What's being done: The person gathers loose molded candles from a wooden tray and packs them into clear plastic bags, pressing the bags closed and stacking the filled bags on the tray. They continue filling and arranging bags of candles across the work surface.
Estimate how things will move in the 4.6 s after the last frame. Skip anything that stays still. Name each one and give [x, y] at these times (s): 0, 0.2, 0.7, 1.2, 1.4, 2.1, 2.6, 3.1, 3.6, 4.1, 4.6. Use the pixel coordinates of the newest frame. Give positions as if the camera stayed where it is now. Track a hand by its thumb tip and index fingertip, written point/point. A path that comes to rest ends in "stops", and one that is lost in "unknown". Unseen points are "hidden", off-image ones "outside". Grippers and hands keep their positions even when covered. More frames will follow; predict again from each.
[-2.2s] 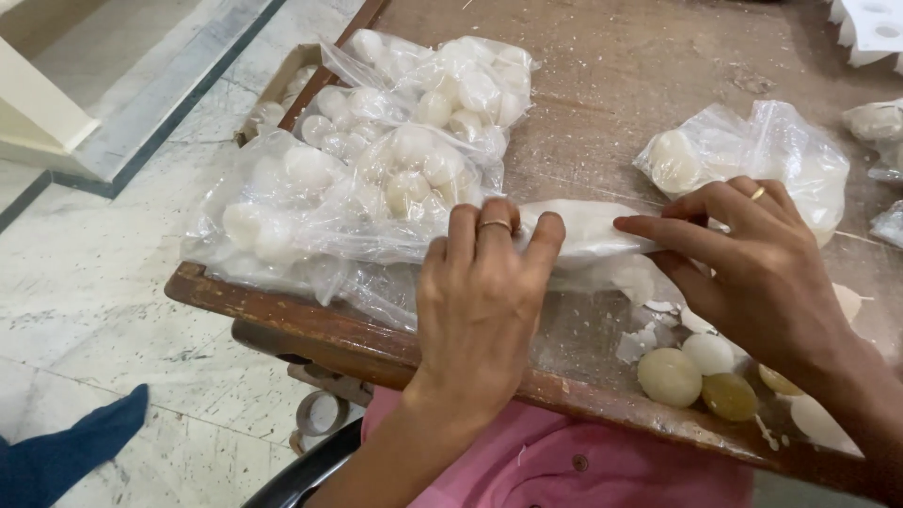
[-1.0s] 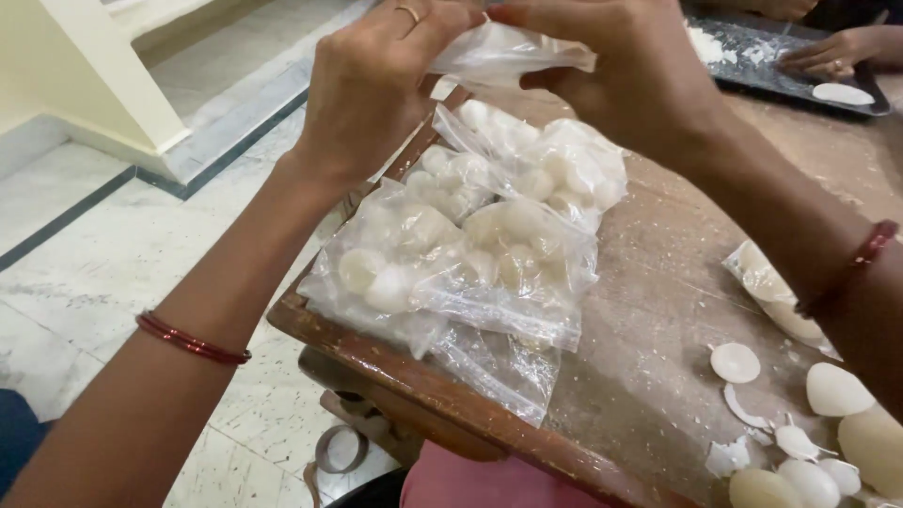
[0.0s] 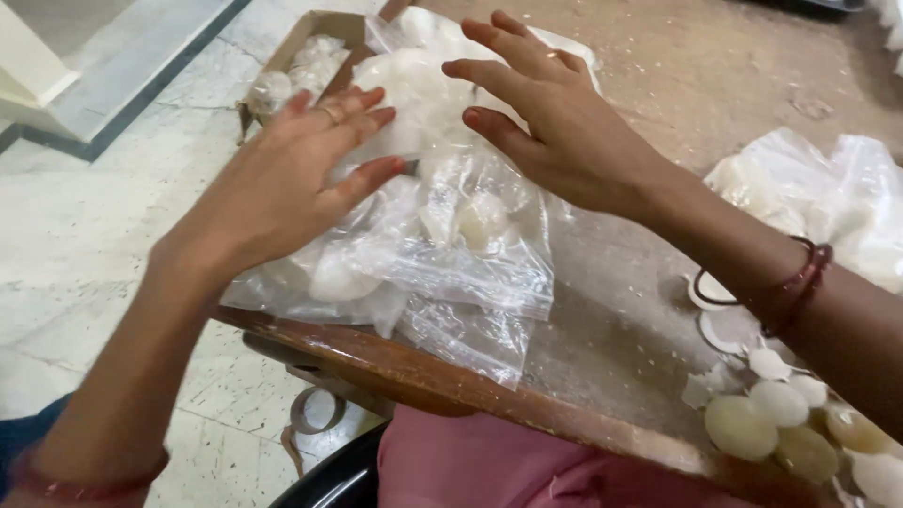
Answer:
zip bag of cream candles: [854, 198] [854, 198] [854, 198] [822, 236] [674, 323] [671, 316] [705, 353] [698, 355] [705, 358] [703, 341] [571, 185]
left hand: [392, 173]/[387, 118] [431, 262]/[427, 201] [617, 438]/[635, 403] [812, 440]/[784, 230] [751, 378]/[627, 216] [686, 297]/[650, 254] [730, 301]/[724, 279] [773, 349]/[768, 308] [752, 333]/[731, 298] [722, 316]/[729, 294] [557, 236]/[505, 141]
right hand: [478, 133]/[450, 92] [747, 231]/[753, 145] [884, 244]/outside outside [805, 264]/[750, 246] [768, 295]/[723, 281] [778, 284]/[799, 218] [769, 314]/[776, 295] [789, 304]/[785, 285] [688, 340]/[679, 307] unknown

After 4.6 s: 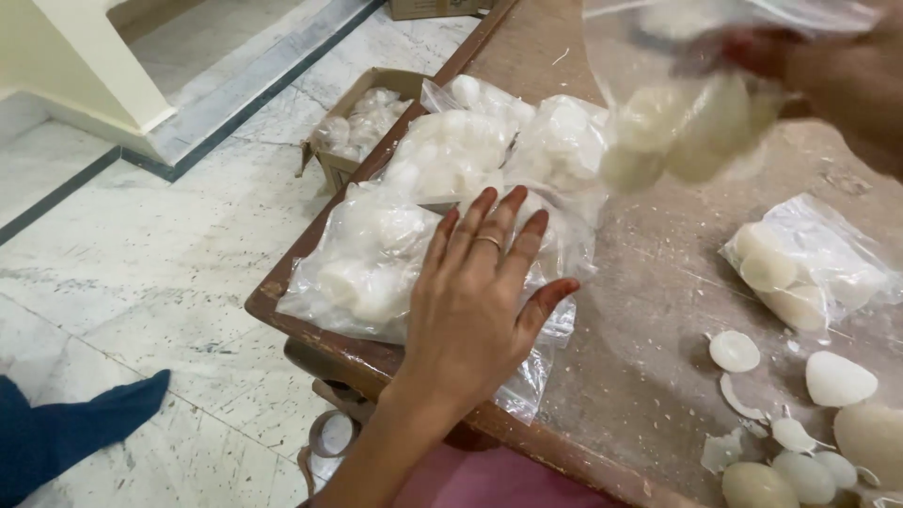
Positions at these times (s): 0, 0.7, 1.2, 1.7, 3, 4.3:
zip bag of cream candles: [585, 233] [475, 89] stops
clear bag of small cone candles: [807, 265] [807, 265] [807, 265] [776, 266] [654, 369] [648, 363]
left hand: [573, 281]/[534, 197] [569, 288]/[543, 219] [571, 293]/[548, 222] [568, 291]/[547, 224] [605, 426]/[620, 426] [631, 451]/[637, 452]

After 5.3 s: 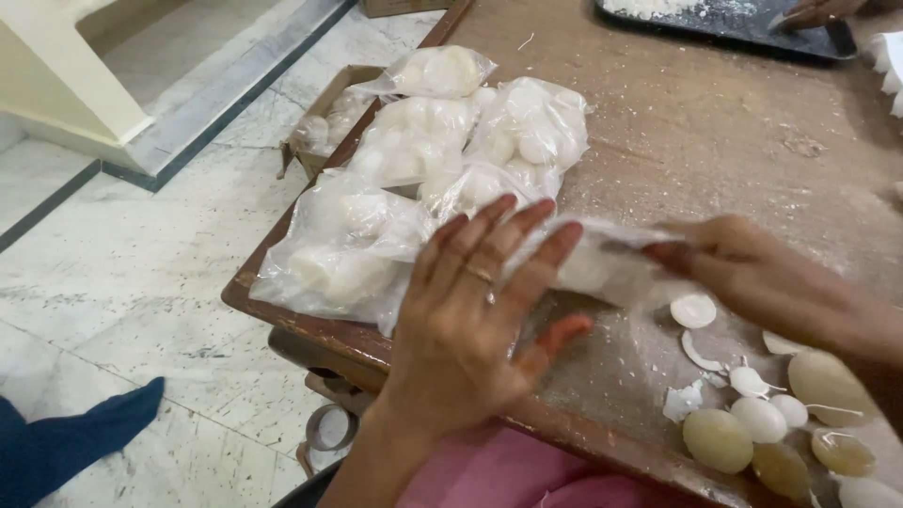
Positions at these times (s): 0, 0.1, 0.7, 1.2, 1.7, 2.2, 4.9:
clear bag of small cone candles: [614, 265] [629, 215] [529, 60] [514, 57] [514, 70] [572, 43] hidden
left hand: [591, 325]/[570, 236] [565, 267]/[535, 163] [546, 244]/[511, 183] [545, 243]/[510, 186] [540, 239]/[509, 183] [543, 244]/[510, 187] [548, 233]/[526, 175]
right hand: [657, 244]/[639, 257] [676, 187]/[651, 224] [534, 76]/[532, 59] [539, 11]/[532, 18] [498, 83]/[516, 40] [525, 51]/[523, 43] unknown

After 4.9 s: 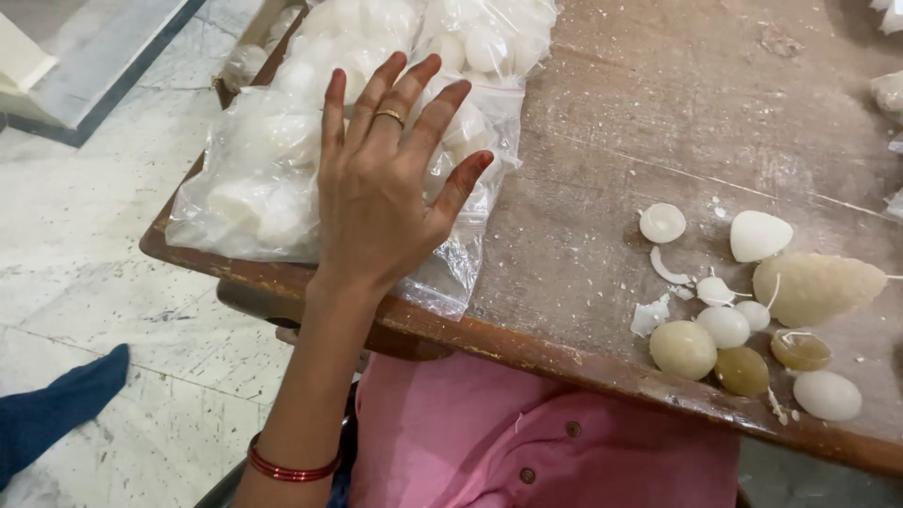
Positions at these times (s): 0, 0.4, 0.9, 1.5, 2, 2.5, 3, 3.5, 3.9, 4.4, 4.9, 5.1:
clear bag of large egg-shaped candles: hidden [626, 237] [607, 235] [622, 252] [619, 263] [599, 270] [619, 293] [550, 224] [483, 157] [380, 54] [389, 71] outside
left hand: [493, 154]/[464, 85] [613, 281]/[563, 143] [562, 200]/[577, 191] [599, 237]/[594, 198] [565, 235]/[593, 190] [557, 231]/[589, 212] [612, 283]/[628, 220] [493, 178]/[463, 107] [433, 159]/[408, 101] [359, 130]/[350, 70] [370, 107]/[353, 26] [284, 58]/outside

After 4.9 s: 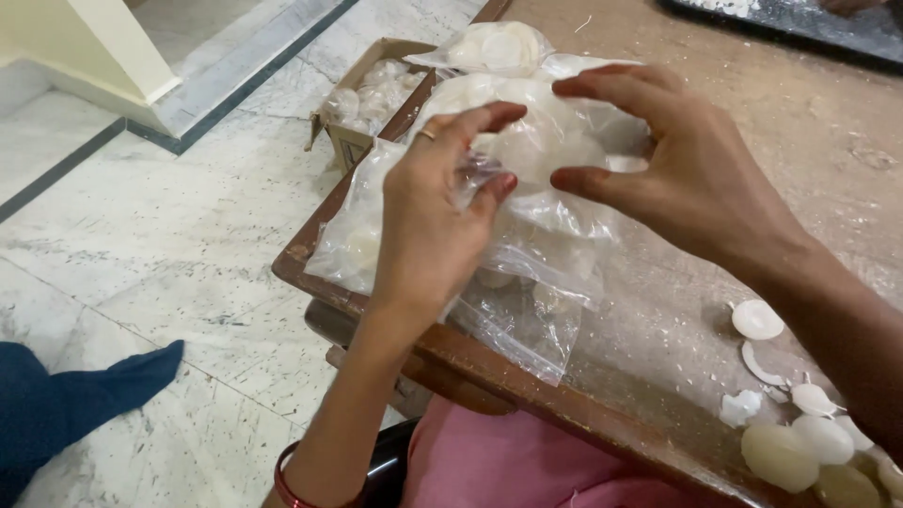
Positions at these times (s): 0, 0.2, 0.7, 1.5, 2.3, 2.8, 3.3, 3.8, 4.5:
clear bag of large egg-shaped candles: [543, 152] [502, 87] [441, 169] stops
zip bag of round white candles: hidden hidden hidden hidden hidden [691, 341] [694, 361] [683, 366] hidden
left hand: [511, 176]/[513, 110] [454, 129]/[448, 56] [391, 155]/[382, 99] [479, 190]/[463, 108] [699, 317]/[661, 219] [686, 301]/[676, 278] [628, 328]/[675, 321] [618, 353]/[684, 357] [497, 183]/[480, 120]
right hand: [558, 189]/[565, 94] [509, 132]/[521, 27] [446, 200]/[439, 108] outside/[880, 227] unknown

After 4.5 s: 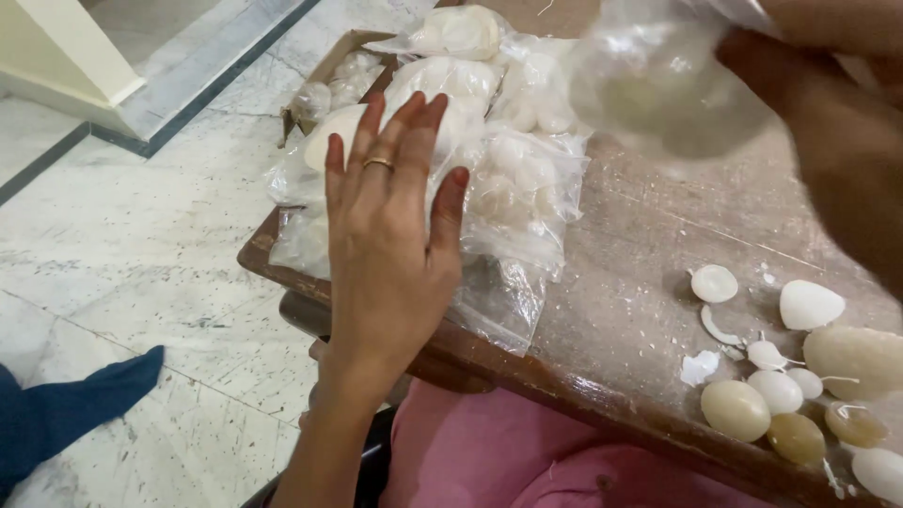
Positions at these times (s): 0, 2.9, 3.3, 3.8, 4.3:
clear bag of large cream candles: hidden [721, 244] [688, 259] [639, 114] outside
left hand: [464, 176]/[444, 112] [748, 289]/[696, 195] [689, 296]/[644, 185] [536, 126]/[514, 18] [515, 160]/[511, 103]

